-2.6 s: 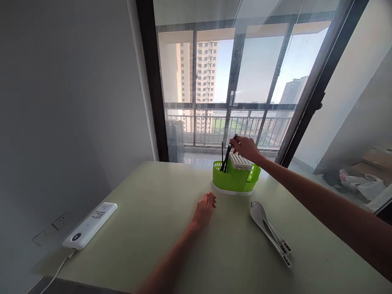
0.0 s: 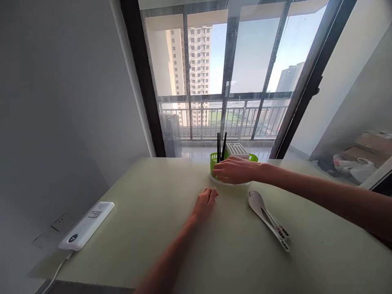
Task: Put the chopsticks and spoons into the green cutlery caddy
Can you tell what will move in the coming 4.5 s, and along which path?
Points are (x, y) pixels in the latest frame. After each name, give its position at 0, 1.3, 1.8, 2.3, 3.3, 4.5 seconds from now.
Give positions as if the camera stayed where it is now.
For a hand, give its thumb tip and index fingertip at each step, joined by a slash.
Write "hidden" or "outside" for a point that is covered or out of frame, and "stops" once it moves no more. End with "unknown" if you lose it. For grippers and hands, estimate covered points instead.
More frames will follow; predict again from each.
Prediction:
white plastic spoon: (266, 220) (266, 220) (267, 221) (268, 223) (250, 214) (224, 149)
left hand: (214, 189)/(219, 197) (216, 192)/(220, 199) (217, 193)/(220, 200) stops
right hand: (219, 177)/(217, 177) (254, 198)/(248, 200) unknown

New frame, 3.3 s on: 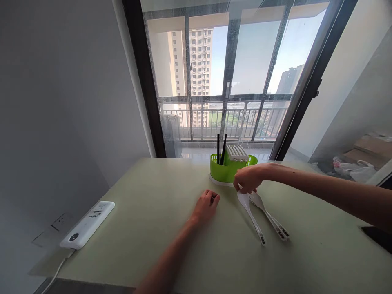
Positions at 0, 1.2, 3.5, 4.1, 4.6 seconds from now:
white plastic spoon: (251, 215) (225, 150) (225, 163) stops
right hand: (246, 193)/(243, 196) (233, 143)/(228, 144) unknown

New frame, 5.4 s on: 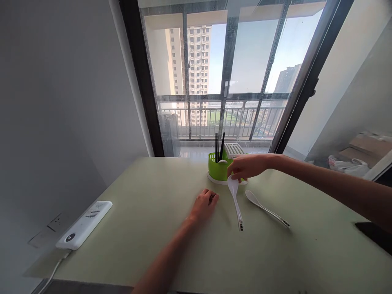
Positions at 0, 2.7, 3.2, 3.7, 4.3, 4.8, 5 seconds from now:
white plastic spoon: (236, 201) (213, 158) stops
white plastic spoon: (266, 209) hidden (222, 189) (219, 172) (217, 158) (269, 159) (269, 159)

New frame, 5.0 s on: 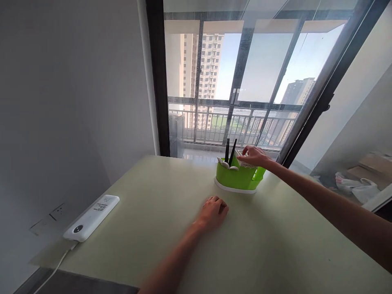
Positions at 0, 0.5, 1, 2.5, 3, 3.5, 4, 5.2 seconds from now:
green cutlery caddy: (239, 175) (260, 173) (281, 177) (290, 174) stops
left hand: (227, 207)/(227, 209) (227, 207)/(227, 209) (227, 208)/(226, 209) (237, 216)/(237, 218) (236, 217)/(237, 218) (241, 219)/(236, 219) (247, 222)/(231, 221) (244, 218)/(231, 219)
right hand: (238, 157)/(243, 155) (261, 157)/(267, 158) (284, 158)/(291, 160) (236, 197)/(231, 199) (241, 203)/(239, 206) (238, 204)/(235, 208) (229, 206)/(229, 210) (227, 206)/(228, 209)

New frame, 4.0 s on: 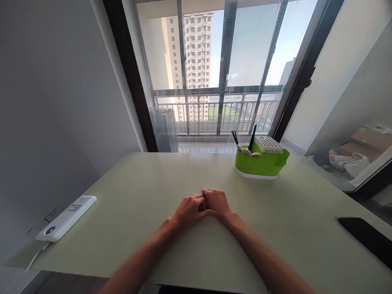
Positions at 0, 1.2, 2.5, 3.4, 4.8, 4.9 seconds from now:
left hand: (216, 212)/(203, 212) (214, 208)/(204, 210) (210, 202)/(207, 207) (211, 206)/(205, 209) (208, 201)/(206, 208) (208, 202)/(206, 208)
right hand: (205, 197)/(206, 201) (204, 197)/(204, 200) (204, 197)/(204, 200) (204, 198)/(204, 199) (263, 174)/(274, 164) (262, 174)/(273, 165)

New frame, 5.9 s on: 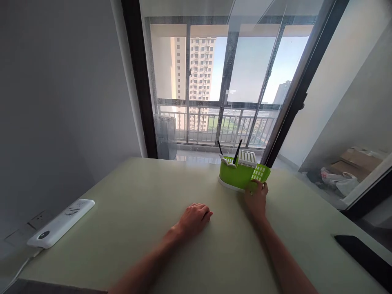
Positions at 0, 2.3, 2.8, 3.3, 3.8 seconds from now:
bunch of black chopsticks: (230, 154) (230, 154) (196, 160) (197, 161) (188, 159)
left hand: (211, 212)/(208, 219) (188, 147)/(182, 149) (207, 144)/(202, 148) (204, 145)/(199, 149) (191, 139)/(187, 145)

